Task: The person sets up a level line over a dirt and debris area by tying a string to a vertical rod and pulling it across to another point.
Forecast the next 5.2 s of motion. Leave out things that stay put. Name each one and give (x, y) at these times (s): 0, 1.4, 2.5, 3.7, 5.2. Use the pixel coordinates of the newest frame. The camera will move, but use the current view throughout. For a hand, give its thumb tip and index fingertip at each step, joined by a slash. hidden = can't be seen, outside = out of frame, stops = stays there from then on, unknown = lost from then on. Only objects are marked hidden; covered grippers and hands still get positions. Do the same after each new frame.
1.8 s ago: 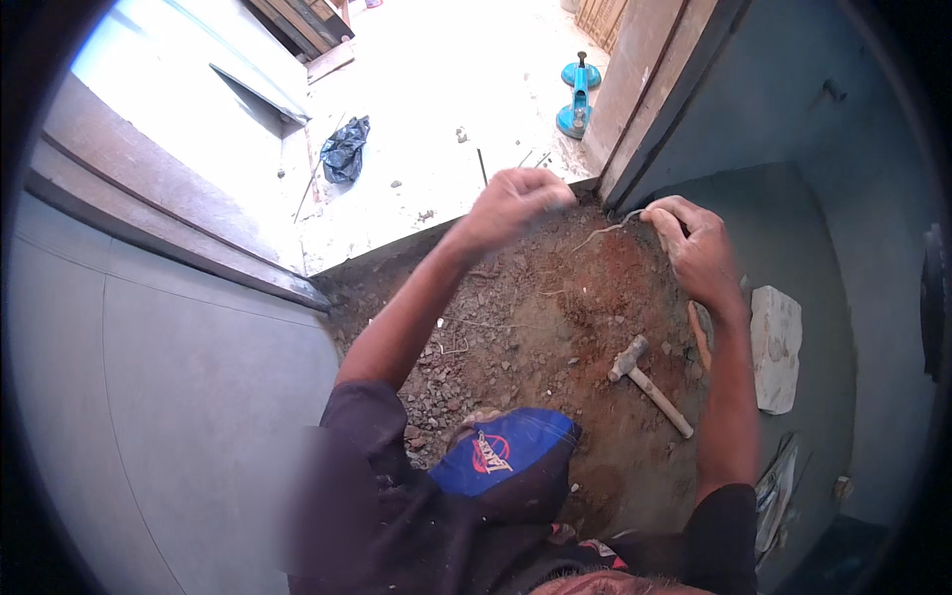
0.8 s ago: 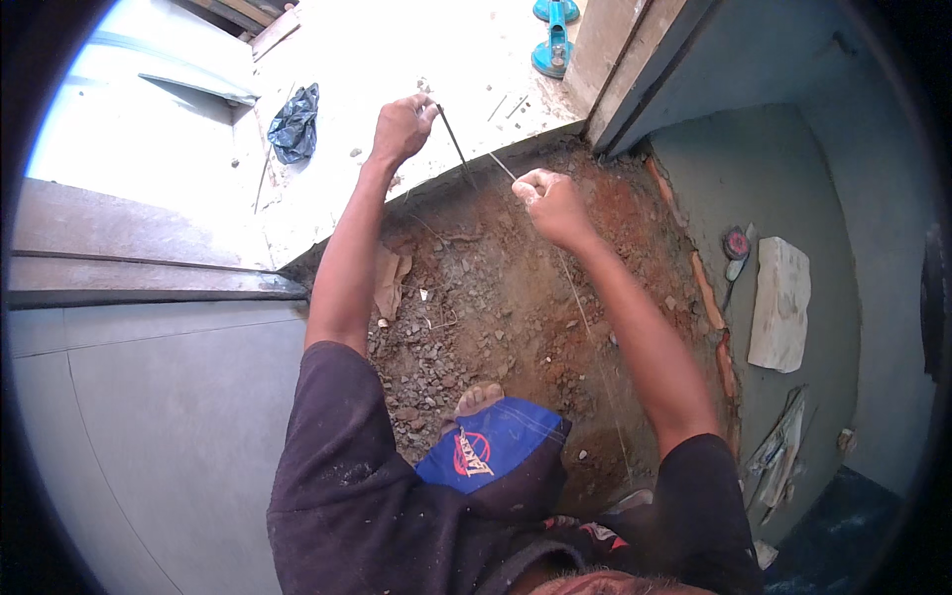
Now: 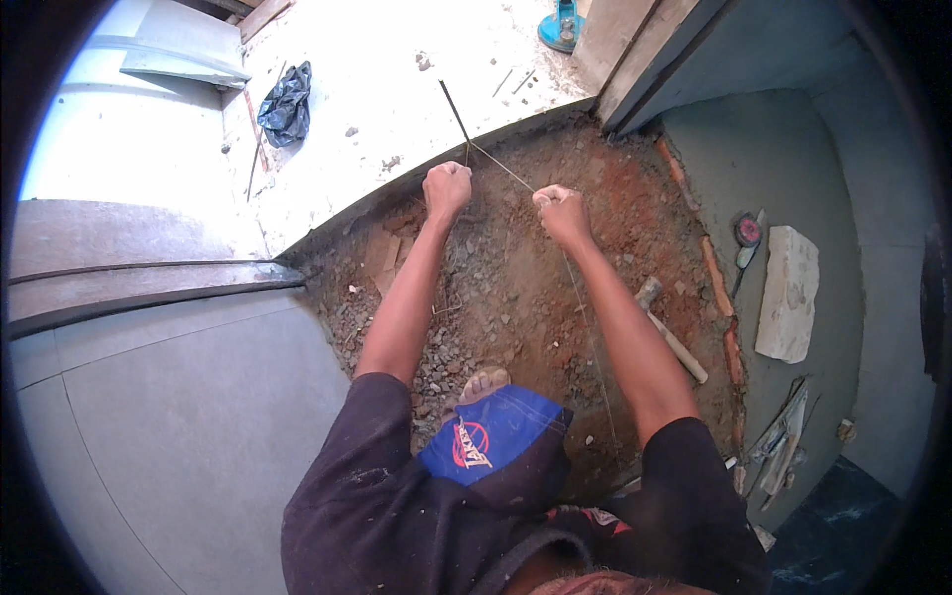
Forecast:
thin white string: (562, 256) (487, 208) (500, 247) (521, 264) (540, 295)
pink and black tape measure: (747, 231) (747, 231) (747, 231) (747, 231) (511, 197)
left hand: (462, 169)/(464, 173) (422, 407)/(431, 420) (465, 163)/(469, 169) (465, 165)/(464, 181) (477, 192)/(491, 196)
right hand: (538, 197)/(539, 199) (497, 228)/(500, 229) (484, 285)/(488, 293) (480, 169)/(481, 171) (507, 191)/(505, 188)

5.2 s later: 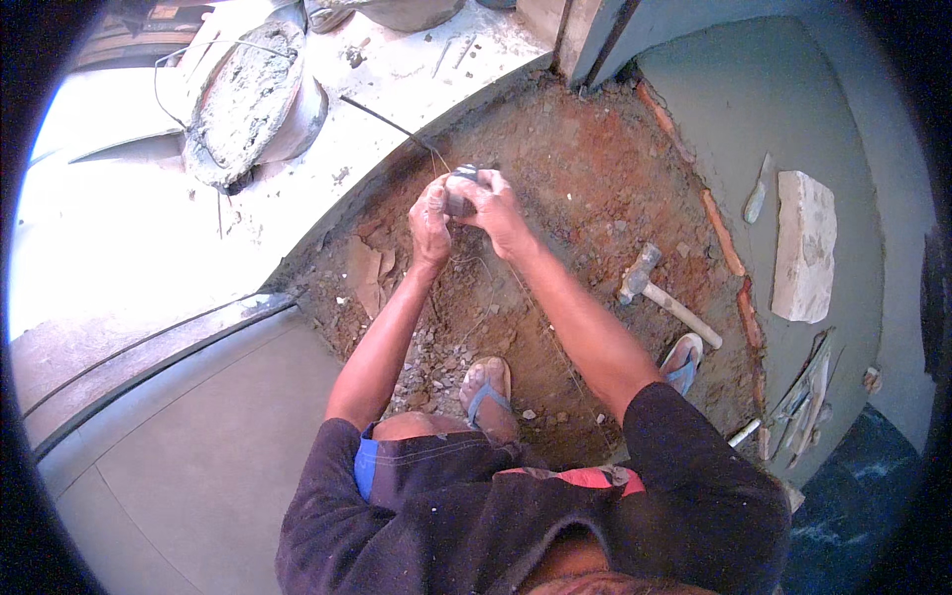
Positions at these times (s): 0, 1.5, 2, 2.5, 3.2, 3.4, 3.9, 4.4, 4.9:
thin white string: (521, 283) (513, 260) (499, 270) (509, 266) (504, 252) (509, 258) (509, 271) stops
pink and black tape measure: (463, 190) (440, 111) hidden hidden (648, 35) (756, 130) (730, 172) stops
left hand: (433, 186)/(453, 185) (443, 192)/(456, 204) (424, 205)/(435, 216) (440, 197)/(452, 208) (430, 196)/(443, 208) (430, 197)/(442, 209) (428, 199)/(440, 211) (413, 173)/(412, 179) (428, 151)/(433, 167)
right hand: (463, 179)/(464, 175) outside (432, 145)/(429, 139) (487, 360)/(475, 342) (642, 49)/(645, 32) (738, 109)/(746, 111) (565, 154)/(562, 148) (448, 185)/(447, 188) (447, 166)/(451, 166)

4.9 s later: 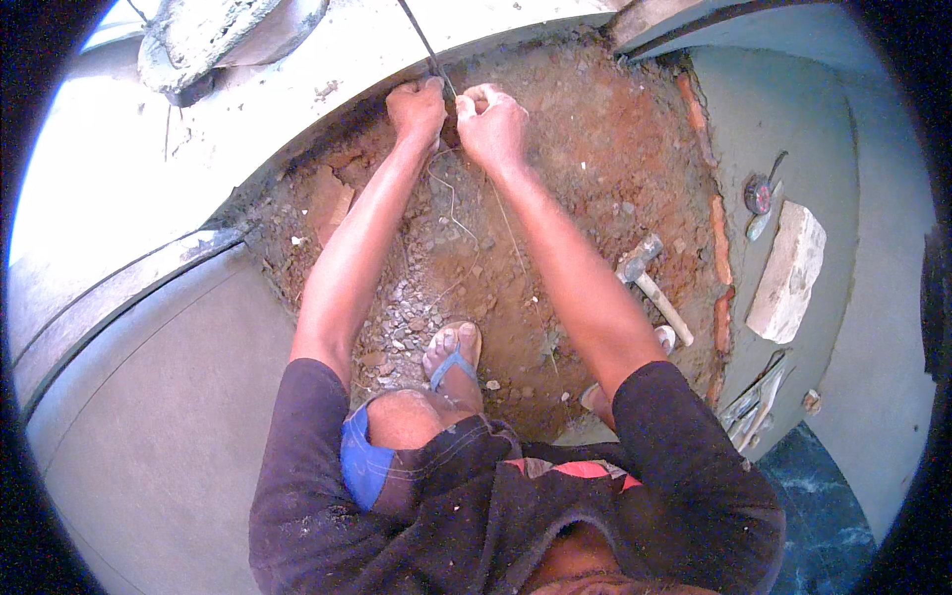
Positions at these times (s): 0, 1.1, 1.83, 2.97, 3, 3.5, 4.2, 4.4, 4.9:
thin white string: (509, 231) (510, 229) (511, 230) (504, 202) (503, 202) (501, 201) (502, 210) stops
left hand: (439, 78)/(439, 98) (439, 86)/(443, 94) (460, 129)/(471, 128) (445, 77)/(457, 78) (446, 76)/(461, 77) (446, 74)/(457, 73) (425, 88)/(419, 100) (415, 100)/(413, 114) (436, 120)/(445, 127)
right hand: (463, 100)/(466, 101) (458, 88)/(457, 93) (465, 106)/(461, 110) (504, 79)/(497, 76) (502, 77)/(496, 73) (488, 70)/(481, 66) (482, 92)/(470, 90) (471, 90)/(465, 87) (446, 101)/(448, 109)

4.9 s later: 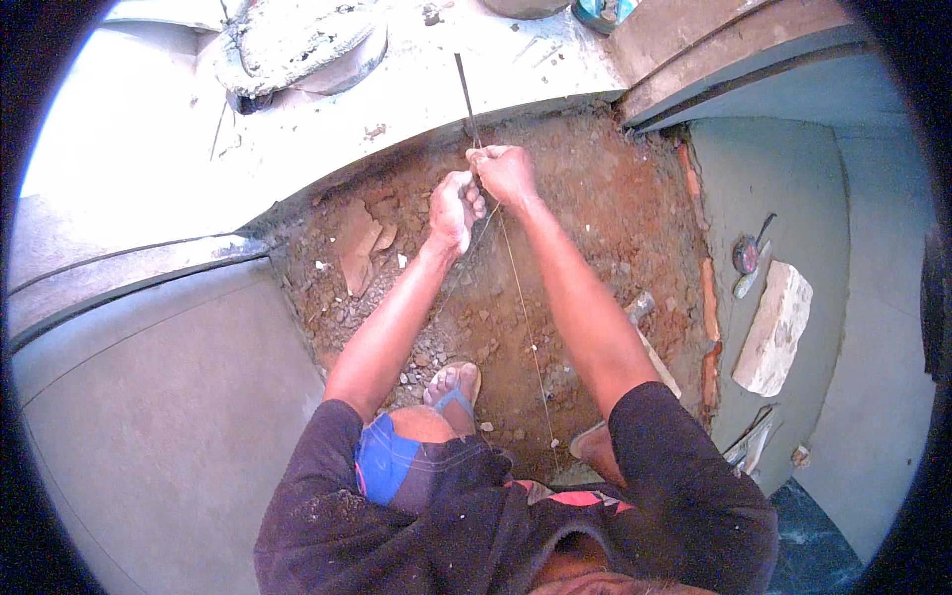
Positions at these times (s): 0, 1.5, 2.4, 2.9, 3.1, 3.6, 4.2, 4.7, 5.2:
left hand: (463, 173)/(470, 181) (471, 150)/(478, 151) stops
right hand: (473, 158)/(473, 165) (497, 148)/(503, 156) (482, 147)/(480, 150) stops

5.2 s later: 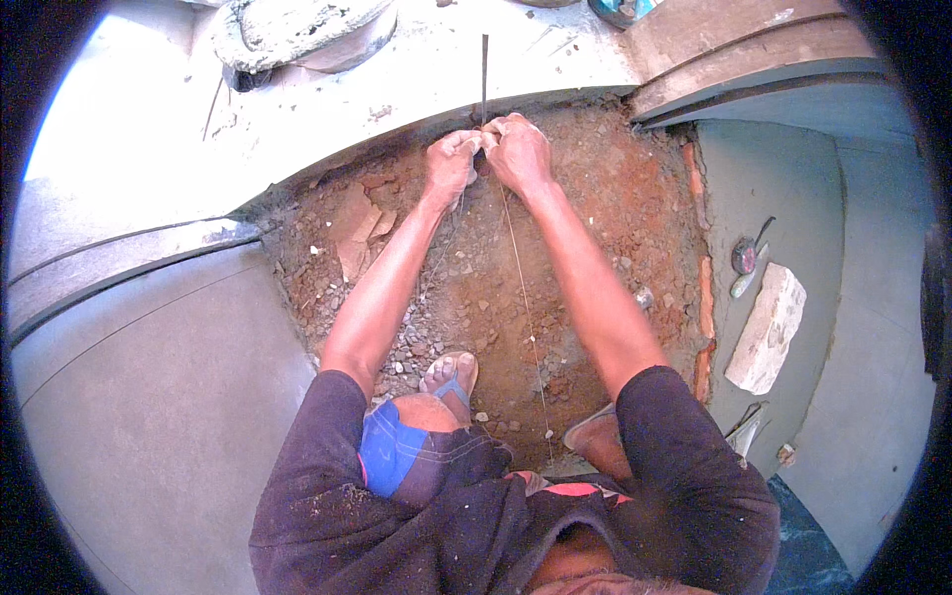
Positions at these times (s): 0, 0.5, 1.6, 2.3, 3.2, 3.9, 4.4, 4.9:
left hand: (476, 140)/(485, 141) (478, 138)/(484, 139) (476, 138)/(481, 141) (483, 137)/(488, 142) (466, 140)/(472, 128) (467, 137)/(470, 127) (465, 133)/(467, 129) (469, 154)/(470, 152)
right hand: (486, 135)/(490, 133) (498, 133)/(497, 135) (492, 133)/(491, 131) (497, 136)/(491, 138) (533, 113)/(533, 116) (515, 106)/(517, 112) (496, 132)/(503, 130) (484, 140)/(486, 143)

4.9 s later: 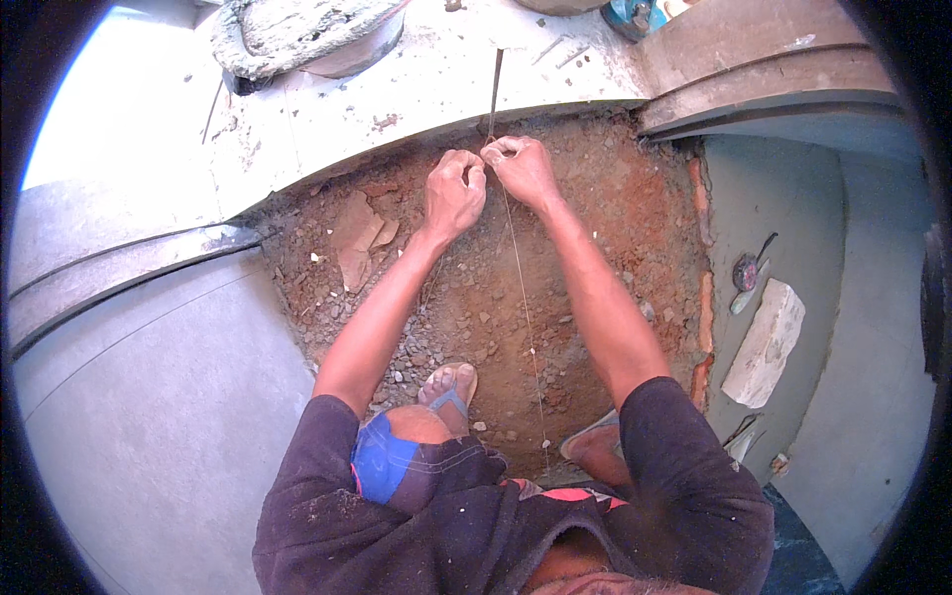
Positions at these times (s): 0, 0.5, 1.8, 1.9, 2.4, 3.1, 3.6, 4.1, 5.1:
thin white string: (519, 268) (517, 265) (517, 264) (518, 264) (519, 261) (547, 287) stops
pink and black tape measure: (745, 272) (745, 272) (745, 272) (745, 272) (745, 272) (745, 272) (745, 267) (575, 230) (536, 273)
left hand: (474, 166)/(475, 163) (481, 139)/(487, 147) (488, 146)/(485, 142) (489, 145)/(486, 143) (466, 142)/(464, 143) (459, 149)/(450, 146) (482, 163)/(480, 155) (572, 213)/(563, 186) (560, 232)/(531, 202)
right hand: (490, 151)/(491, 154) (493, 151)/(497, 154) (499, 146)/(493, 148) (500, 147)/(492, 148) (510, 138)/(514, 132) (574, 162)/(577, 155) (732, 269)/(757, 257) (578, 229)/(578, 201) (535, 233)/(521, 229)

